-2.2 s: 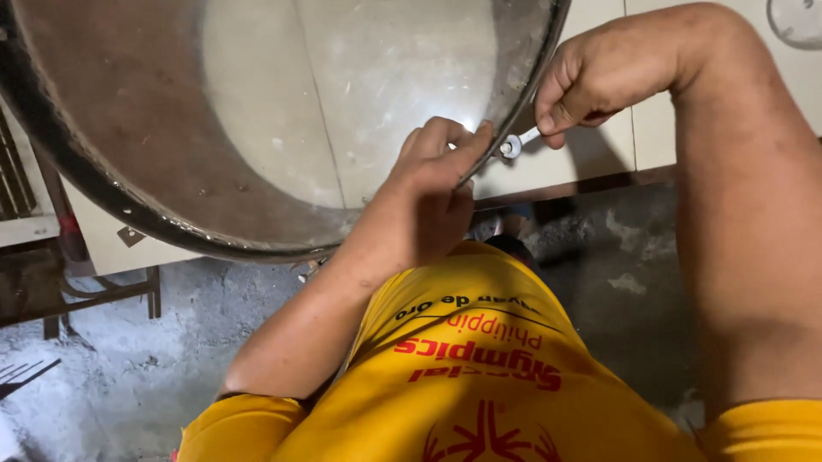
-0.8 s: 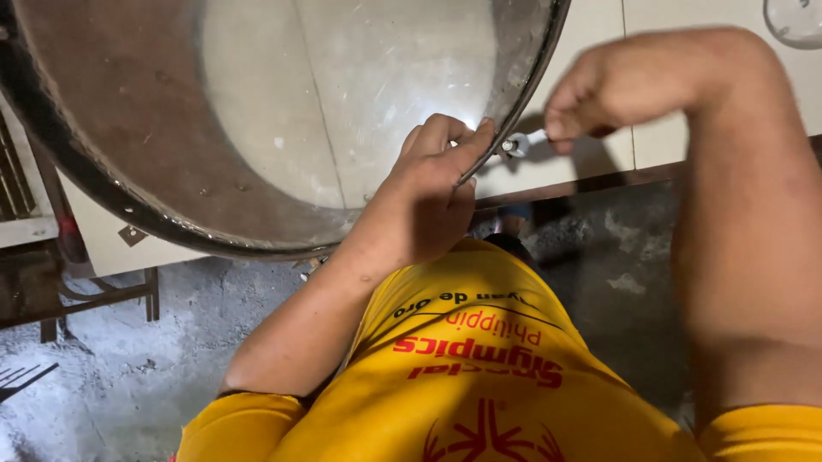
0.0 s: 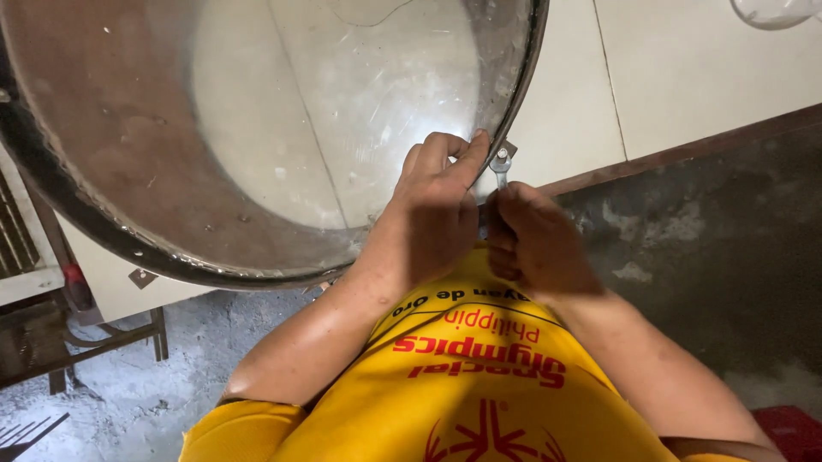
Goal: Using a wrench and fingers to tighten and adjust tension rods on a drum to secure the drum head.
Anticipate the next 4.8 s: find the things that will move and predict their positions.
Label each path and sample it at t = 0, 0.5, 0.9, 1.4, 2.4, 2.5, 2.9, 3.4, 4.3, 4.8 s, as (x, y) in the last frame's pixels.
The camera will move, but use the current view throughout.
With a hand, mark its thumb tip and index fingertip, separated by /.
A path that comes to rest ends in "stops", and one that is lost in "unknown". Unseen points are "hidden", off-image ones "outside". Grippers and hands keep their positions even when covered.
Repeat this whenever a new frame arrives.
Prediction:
small silver open-end wrench: (502, 184) (524, 161) (533, 167) (501, 184) (528, 179) (517, 187) (501, 183) (521, 161) (503, 181) (496, 174)
right hand: (500, 190)/(504, 225) (528, 167)/(531, 184) (540, 171)/(549, 195) (500, 193)/(504, 226) (527, 181)/(536, 210) (518, 186)/(527, 223) (497, 184)/(501, 224) (525, 162)/(535, 189) (502, 185)/(511, 223) (492, 186)/(506, 208)

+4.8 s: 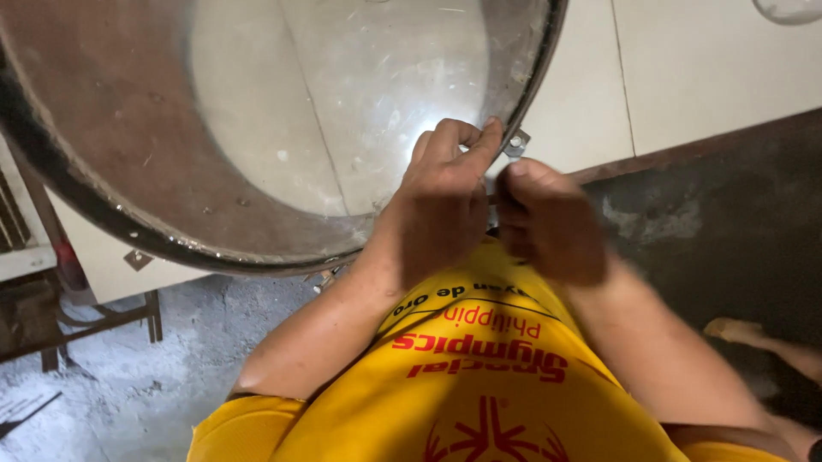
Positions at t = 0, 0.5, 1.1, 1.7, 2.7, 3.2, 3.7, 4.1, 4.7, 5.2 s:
small silver open-end wrench: (512, 160) (543, 127) (522, 171) (534, 150) (533, 146) (550, 176) (521, 184) (510, 182) (541, 108) (532, 177)
right hand: (507, 173)/(521, 196) (549, 134)/(572, 159) (521, 178)/(502, 200) (542, 152)/(532, 182) (515, 132)/(521, 140) (558, 196)/(543, 174) (523, 212)/(506, 215) (497, 205)/(498, 226) (578, 98)/(568, 118) (536, 194)/(538, 219)

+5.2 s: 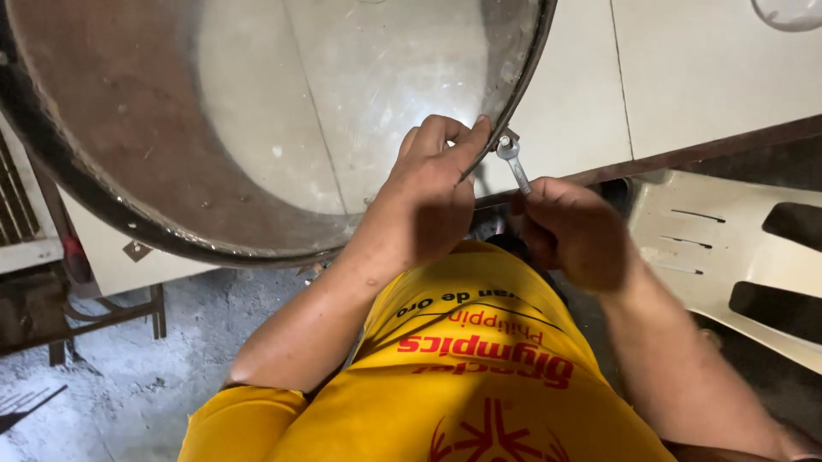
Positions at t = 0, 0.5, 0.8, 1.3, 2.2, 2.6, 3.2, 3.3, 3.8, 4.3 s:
small silver open-end wrench: (521, 180) (503, 186) (499, 181) (548, 145) (514, 183) (497, 178) (534, 119) (552, 127) (517, 176) (506, 174)
left hand: (445, 186)/(488, 125) (443, 185)/(484, 123) (449, 178)/(483, 121) (459, 180)/(480, 126) (462, 180)/(486, 120) (451, 187)/(486, 122) (450, 177)/(482, 119) (448, 178)/(480, 119) (447, 190)/(484, 120) (444, 181)/(479, 123)
right hand: (526, 196)/(528, 221) (504, 205)/(486, 217) (491, 200)/(495, 226) (572, 145)/(565, 168) (513, 197)/(515, 220) (487, 195)/(488, 222) (561, 112)/(568, 130) (585, 123)/(585, 148) (524, 186)/(526, 223) (504, 187)/(505, 206)

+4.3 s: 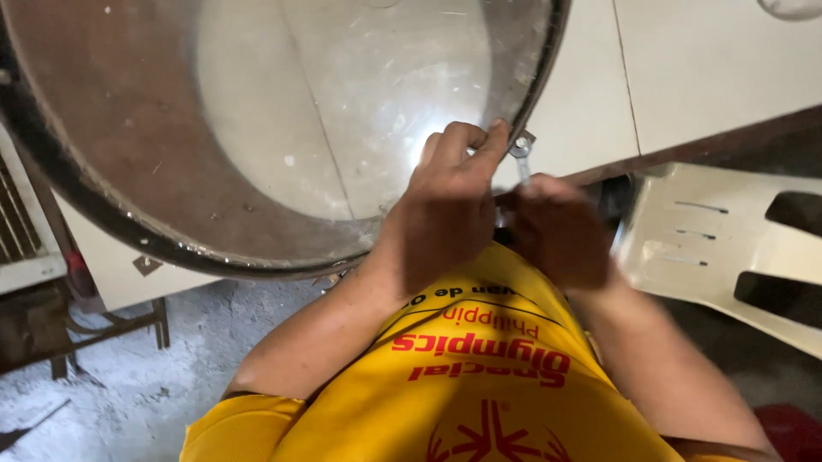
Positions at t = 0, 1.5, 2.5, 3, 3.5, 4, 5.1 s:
small silver open-end wrench: (524, 173) (521, 171) (529, 178) (513, 177) (541, 163) (576, 143) (555, 134)
left hand: (466, 183)/(502, 123) (464, 182)/(500, 123) (462, 183)/(499, 124) (472, 181)/(501, 126) (474, 179)/(498, 124) (466, 175)/(497, 120) (473, 163)/(508, 127)
right hand: (523, 186)/(524, 206) (523, 184)/(527, 203) (533, 191)/(527, 224) (506, 200)/(513, 223) (541, 168)/(548, 200) (580, 138)/(596, 171) (579, 141)/(580, 164)

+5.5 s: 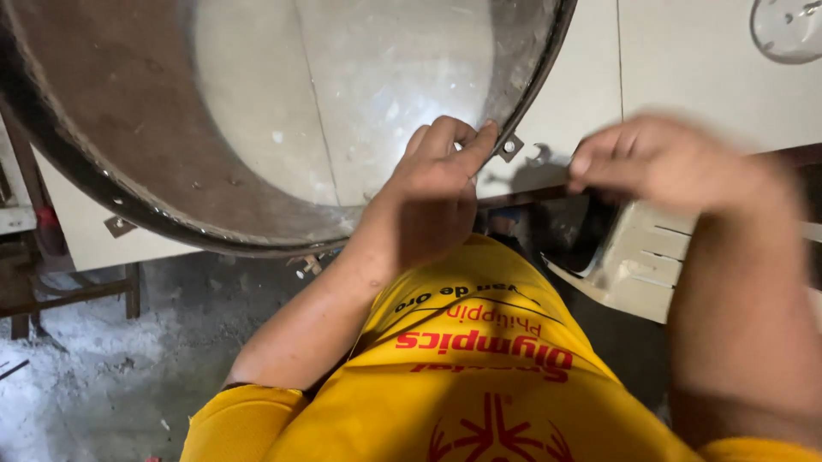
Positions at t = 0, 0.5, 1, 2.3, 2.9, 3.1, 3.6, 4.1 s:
small silver open-end wrench: (565, 163) (510, 179) (538, 152) (533, 161) (539, 138) (522, 152) (522, 146) (625, 152)
metal drum tension rod: (510, 148) (510, 146) (513, 144) (509, 144) (503, 145) (493, 144) (497, 141) (500, 144)
left hand: (449, 182)/(490, 123) (452, 181)/(491, 124) (453, 175)/(490, 125) (454, 182)/(488, 127) (467, 180)/(487, 121) (459, 180)/(492, 118) (457, 178)/(489, 116) (459, 220)/(471, 150)
right hand: (574, 171)/(577, 199) (510, 193)/(505, 225) (553, 161)/(545, 181) (532, 169)/(535, 200) (505, 150)/(525, 144) (511, 147)/(515, 144) (508, 143)/(515, 140) (602, 176)/(587, 148)

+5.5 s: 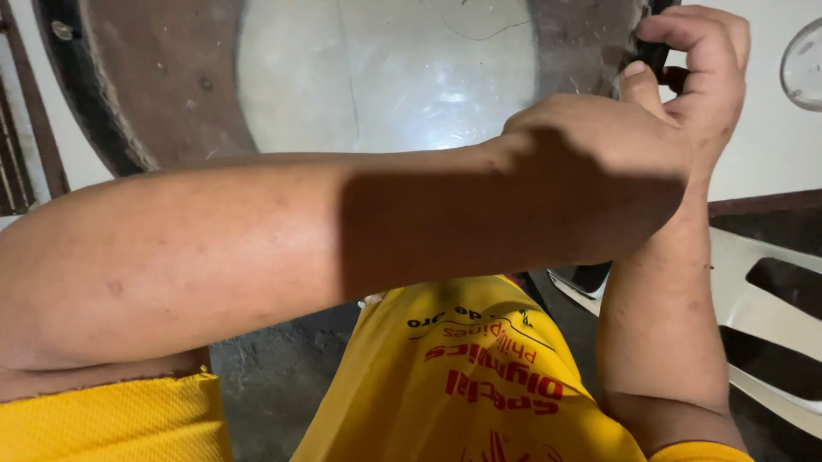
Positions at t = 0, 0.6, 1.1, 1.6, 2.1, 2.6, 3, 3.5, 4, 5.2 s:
small silver open-end wrench: hidden (609, 169) (603, 179) (605, 192) (573, 217) (561, 218) (558, 220) (559, 219) (622, 215) hidden
left hand: (626, 126)/(620, 89) (548, 249)/(569, 226) (579, 233)/(569, 222) (629, 206)/(584, 211) (574, 252)/(563, 253) (561, 267)/(557, 253) (549, 259)/(536, 262) (548, 263)/(544, 262) (638, 231)/(603, 224) (768, 110)/(704, 159)
right hand: (638, 80)/(642, 40) (646, 78)/(641, 44) (641, 81)/(633, 40) (638, 85)/(627, 47) (629, 82)/(617, 50) (624, 84)/(614, 54) (624, 86)/(614, 56) (623, 83)/(611, 56) (625, 82)/(611, 55) (663, 96)/(653, 64)

